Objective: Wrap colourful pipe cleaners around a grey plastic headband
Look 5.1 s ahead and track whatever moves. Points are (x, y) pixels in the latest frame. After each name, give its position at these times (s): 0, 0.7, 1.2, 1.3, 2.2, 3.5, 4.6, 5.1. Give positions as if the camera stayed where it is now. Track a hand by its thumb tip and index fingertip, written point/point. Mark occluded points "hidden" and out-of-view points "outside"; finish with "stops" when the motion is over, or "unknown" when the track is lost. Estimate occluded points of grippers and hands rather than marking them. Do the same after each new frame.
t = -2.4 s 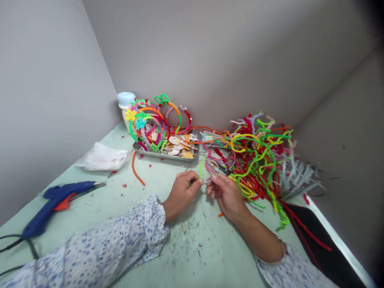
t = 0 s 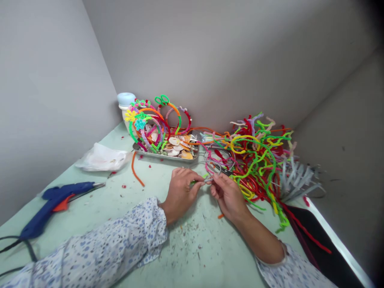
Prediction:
lime green pipe cleaner: (203, 177) (203, 181) (205, 187) (206, 189) (210, 195) (208, 193) (209, 191) (210, 190)
left hand: (205, 183)/(204, 182) (205, 183)/(202, 182) (204, 181)/(202, 184) (204, 183)/(203, 186) (207, 187)/(206, 191) (202, 191)/(207, 191) (205, 187)/(205, 186) (205, 186)/(204, 186)
right hand: (214, 174)/(214, 182) (216, 173)/(215, 180) (223, 171)/(218, 177) stops

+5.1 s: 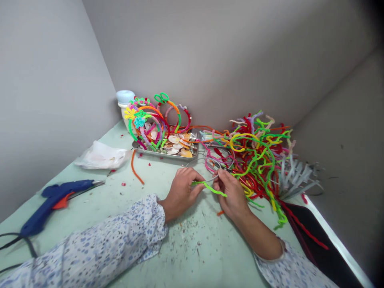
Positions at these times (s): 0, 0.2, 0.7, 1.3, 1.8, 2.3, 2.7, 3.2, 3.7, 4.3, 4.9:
lime green pipe cleaner: (209, 187) (208, 185) (205, 180) (204, 178) (203, 176) (202, 175) (202, 174) (203, 175) (203, 175) (204, 172) (203, 171)

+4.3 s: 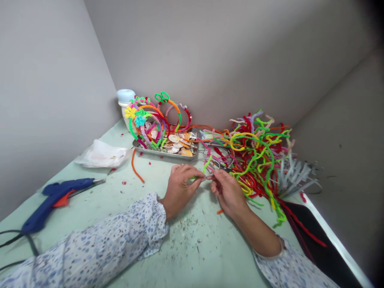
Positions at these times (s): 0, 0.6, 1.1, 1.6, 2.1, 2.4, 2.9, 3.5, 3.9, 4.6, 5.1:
lime green pipe cleaner: (205, 170) (204, 170) (203, 171) (202, 174) (204, 175) (204, 182) (204, 184) (206, 187) (206, 188) (208, 180) (209, 179)
left hand: (205, 179)/(205, 178) (205, 179)/(205, 176) (205, 178)/(204, 175) (203, 178)/(204, 179) (204, 178)/(203, 179) (204, 179)/(204, 181) (204, 178)/(203, 180) (203, 178)/(204, 183) (203, 178)/(204, 184) (199, 173)/(202, 176) (201, 175)/(201, 179)
right hand: (215, 169)/(214, 176) (215, 170)/(214, 176) (215, 170)/(215, 177) (214, 170)/(214, 177) (214, 170)/(214, 177) (214, 170)/(214, 178) (215, 170)/(214, 178) (215, 171)/(214, 179) (215, 170)/(215, 178) (221, 168)/(218, 175) (223, 167)/(219, 175)

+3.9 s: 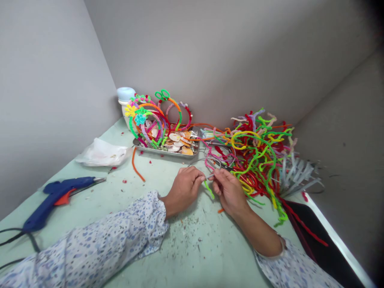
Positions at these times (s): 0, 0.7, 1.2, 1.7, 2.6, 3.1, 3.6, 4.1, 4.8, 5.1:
lime green pipe cleaner: (206, 186) (209, 178) (210, 178) (208, 181) (206, 186) (205, 185) (207, 184) (207, 182) (203, 177) (203, 176)
left hand: (204, 177)/(205, 183) (200, 172)/(203, 175) (202, 174)/(202, 178) (205, 178)/(205, 178) (204, 178)/(205, 184) (201, 183)/(204, 181) (204, 181)/(204, 180) (204, 181)/(203, 180) stops
right hand: (216, 169)/(216, 177) (222, 166)/(219, 174) (224, 166)/(220, 174) (218, 167)/(218, 176) stops

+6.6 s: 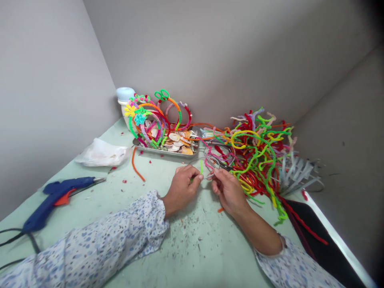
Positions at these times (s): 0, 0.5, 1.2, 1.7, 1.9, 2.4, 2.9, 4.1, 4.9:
lime green pipe cleaner: (202, 171) (202, 172) (204, 171) (203, 174) (200, 177) (200, 177) (201, 177) (203, 181) (207, 182)
left hand: (202, 176)/(201, 182) (204, 177)/(201, 181) (204, 179)/(205, 180) (205, 178)/(205, 176) (204, 177)/(205, 175) (205, 177)/(204, 174) (204, 178)/(204, 177) (204, 178)/(203, 177) (206, 178)/(205, 183)

